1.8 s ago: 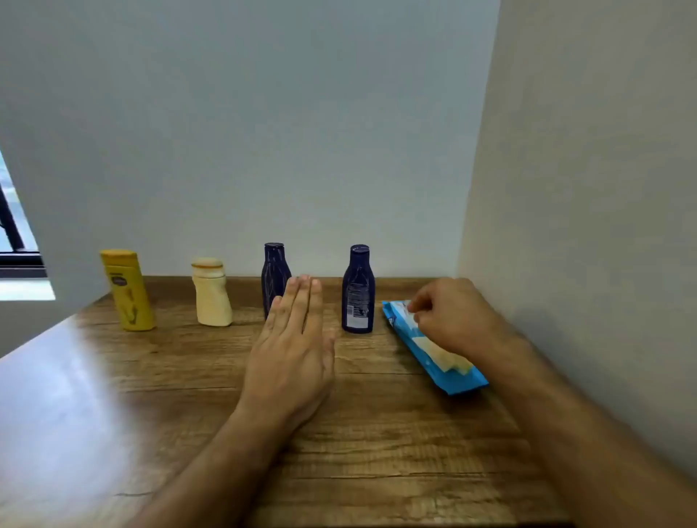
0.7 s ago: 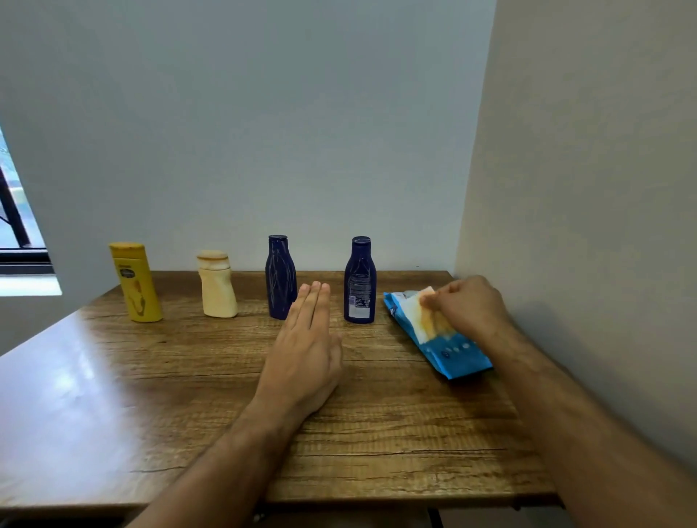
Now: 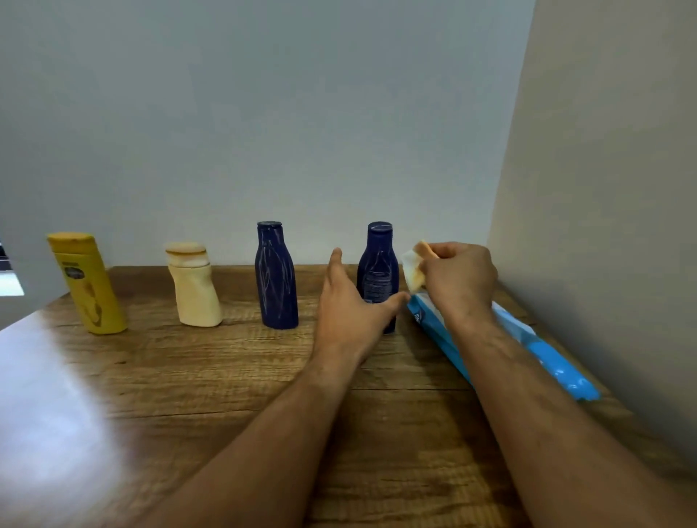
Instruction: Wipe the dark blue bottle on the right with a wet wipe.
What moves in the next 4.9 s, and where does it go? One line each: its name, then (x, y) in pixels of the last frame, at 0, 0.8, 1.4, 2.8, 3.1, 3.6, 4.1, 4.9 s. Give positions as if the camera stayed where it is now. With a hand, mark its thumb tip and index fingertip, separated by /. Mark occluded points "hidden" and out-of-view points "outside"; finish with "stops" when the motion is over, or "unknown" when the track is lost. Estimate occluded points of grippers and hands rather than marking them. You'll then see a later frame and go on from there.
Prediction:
dark blue lotion bottle with label: (378, 277) (365, 283) (354, 269) (363, 278) (358, 280) (369, 279) (368, 268) (349, 261)
white wet wipe with orange stains: (417, 267) (414, 250) (372, 276) (365, 261) (358, 274) (367, 250) (372, 246) (346, 271)
left hand: (411, 293)/(336, 242) (400, 283)/(372, 254) (337, 245)/(362, 238) (341, 248)/(372, 241) (337, 248)/(364, 237) (349, 248)/(380, 246) (343, 237)/(372, 228) (325, 230)/(351, 216)
right hand: (428, 248)/(426, 240) (428, 237)/(433, 217) (387, 283)/(367, 264) (382, 276)/(367, 243) (366, 283)/(354, 260) (385, 277)/(370, 235) (383, 253)/(385, 220) (360, 283)/(345, 253)

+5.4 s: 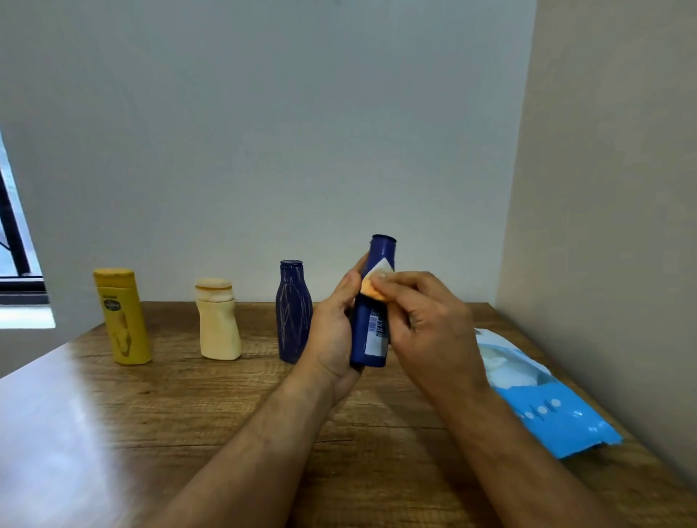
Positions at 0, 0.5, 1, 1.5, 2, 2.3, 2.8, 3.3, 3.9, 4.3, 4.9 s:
dark blue lotion bottle with label: (375, 303) (384, 307) (380, 305) (374, 304) (362, 306) (387, 316) (388, 326) (380, 316) (386, 323) (369, 311) (363, 311)
white wet wipe with orange stains: (376, 282) (387, 282) (386, 283) (379, 300) (369, 331) (398, 281) (386, 296) (376, 306) (379, 298) (366, 341) (367, 338)
left hand: (359, 275)/(385, 263) (366, 276)/(390, 264) (357, 272)/(386, 279) (365, 293)/(372, 272) (349, 294)/(360, 282) (374, 303)/(397, 296) (373, 290)/(414, 306) (361, 291)/(396, 302) (368, 297)/(401, 305) (342, 289)/(385, 308) (336, 291)/(379, 306)
right hand: (386, 295)/(377, 273) (393, 291)/(386, 269) (398, 293)/(385, 276) (384, 304)/(378, 290) (375, 331)/(364, 322) (398, 284)/(395, 275) (387, 298)/(377, 288) (381, 307)/(367, 298) (383, 302)/(370, 287) (367, 348)/(351, 340) (367, 344)/(357, 340)

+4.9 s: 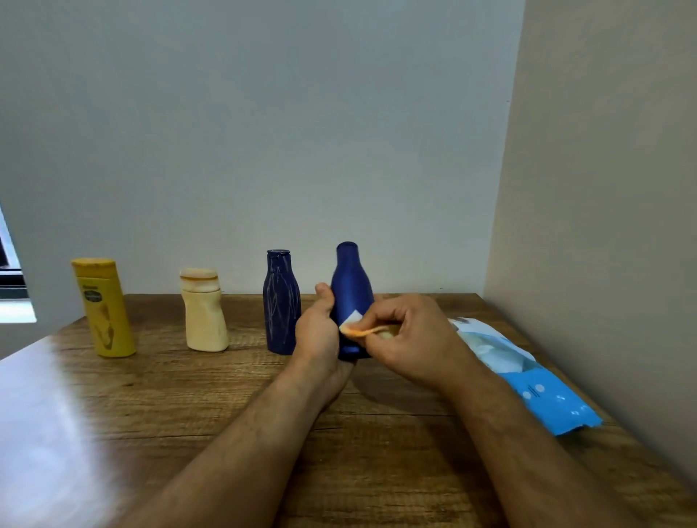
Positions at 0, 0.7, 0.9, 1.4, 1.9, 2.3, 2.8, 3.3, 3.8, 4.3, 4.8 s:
dark blue lotion bottle with label: (352, 300) (357, 300) (361, 303) (368, 307) (364, 303) (363, 309) (371, 305) (383, 307) (384, 306) (373, 309) (367, 299)
white wet wipe with orange stains: (355, 327) (356, 343) (363, 297) (377, 308) (374, 303) (370, 329) (381, 301) (411, 268) (401, 269) stops
left hand: (325, 280)/(368, 296) (333, 277)/(367, 296) (336, 280)/(369, 290) (346, 282)/(377, 294) (358, 281)/(377, 284) (353, 286)/(363, 279) (369, 286)/(365, 270) (394, 305)/(382, 265) (401, 311)/(387, 261) (395, 322)/(382, 277) (386, 312)/(368, 272)
right hand: (356, 333)/(345, 328) (347, 346)/(346, 345) (363, 302)/(355, 292) (378, 312)/(371, 309) (376, 305)/(368, 303) (364, 331)/(372, 334) (389, 299)/(378, 294) (416, 264)/(409, 258) (401, 269)/(404, 258) (398, 273)/(394, 260) (400, 279)/(395, 268)

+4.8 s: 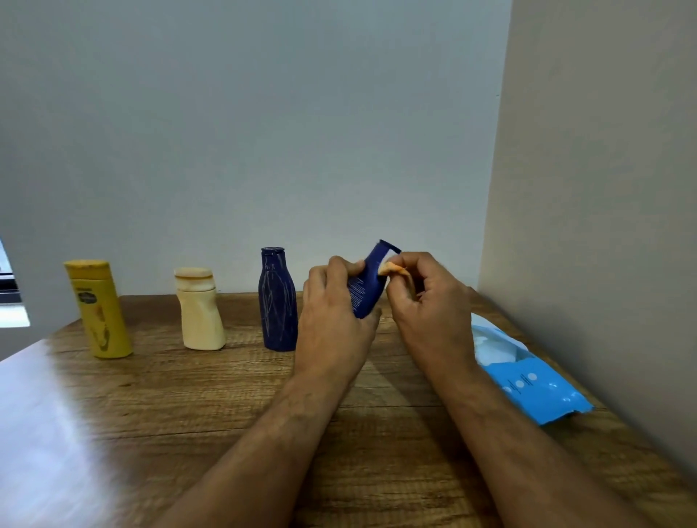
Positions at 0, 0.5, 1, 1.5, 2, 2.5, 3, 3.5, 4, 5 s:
dark blue lotion bottle with label: (362, 294) (362, 296) (370, 293) (369, 312) (365, 312) (348, 302) (355, 308) (351, 305) (349, 306) (360, 302)
white wet wipe with orange stains: (391, 266) (382, 266) (392, 260) (392, 261) (392, 271) (400, 261) (404, 262) (392, 271) (383, 273) (366, 270)
left hand: (380, 306)/(362, 267) (379, 304)/(362, 268) (394, 294)/(373, 268) (364, 287)/(386, 299) (356, 294)/(381, 288) (365, 320)/(367, 275) (364, 332)/(377, 292) (363, 329)/(369, 286) (360, 329)/(356, 278) (380, 310)/(358, 267)
right hand: (394, 273)/(388, 263) (387, 273)/(382, 261) (399, 266)/(391, 255) (395, 265)/(387, 258) (391, 262)/(386, 261) (399, 256)/(393, 259) (401, 259)/(395, 257) (386, 267)/(383, 272) (378, 272)/(377, 278) (375, 279)/(363, 265)

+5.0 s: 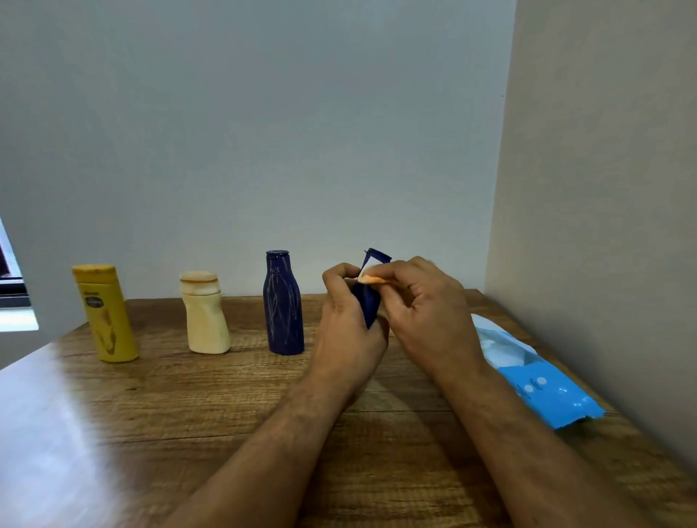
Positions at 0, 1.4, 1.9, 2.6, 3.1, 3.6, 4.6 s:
dark blue lotion bottle with label: (365, 305) (376, 306) (376, 315) (371, 293) (371, 302) (363, 298) (360, 303)
white wet wipe with orange stains: (371, 273) (389, 256) (400, 255) (400, 267) (395, 279) (393, 276) (377, 293)
left hand: (385, 313)/(363, 270) (371, 290)/(367, 263) (377, 297)/(379, 275) (357, 295)/(374, 267) (395, 307)/(379, 280) (384, 313)/(374, 292) (377, 314)/(378, 296)
right hand: (380, 282)/(368, 268) (397, 262)/(389, 248) (407, 255)/(400, 247) (401, 262)/(393, 260) (388, 272)/(383, 281) (388, 267)/(381, 270) (372, 297)/(366, 292)

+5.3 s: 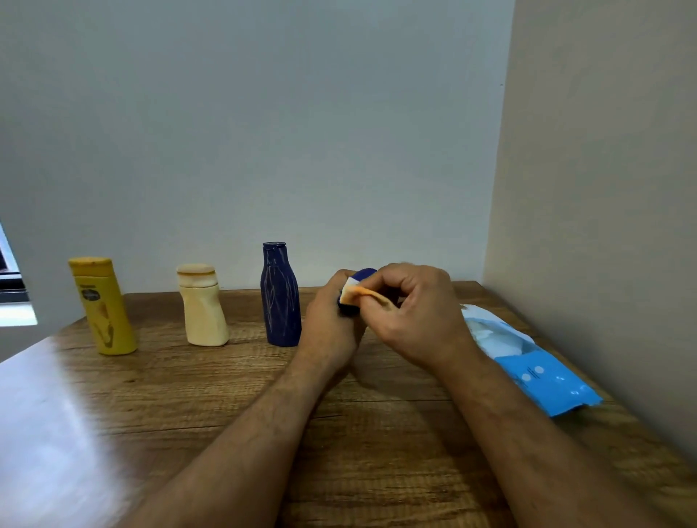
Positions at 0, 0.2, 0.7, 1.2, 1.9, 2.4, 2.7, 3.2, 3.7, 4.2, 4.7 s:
white wet wipe with orange stains: (357, 292) (380, 267) (379, 267) (376, 283) (385, 270) (384, 276) (372, 280) (371, 281) (371, 283) (369, 281) (366, 287)
right hand: (356, 295)/(347, 290) (372, 268)/(370, 267) (369, 267)/(369, 270) (371, 286)/(376, 294) (379, 274)/(381, 280) (379, 280)/(384, 289) (364, 284)/(368, 291) (363, 284)/(366, 289) (365, 286)/(369, 293) (362, 284)/(365, 289) (360, 289)/(360, 291)

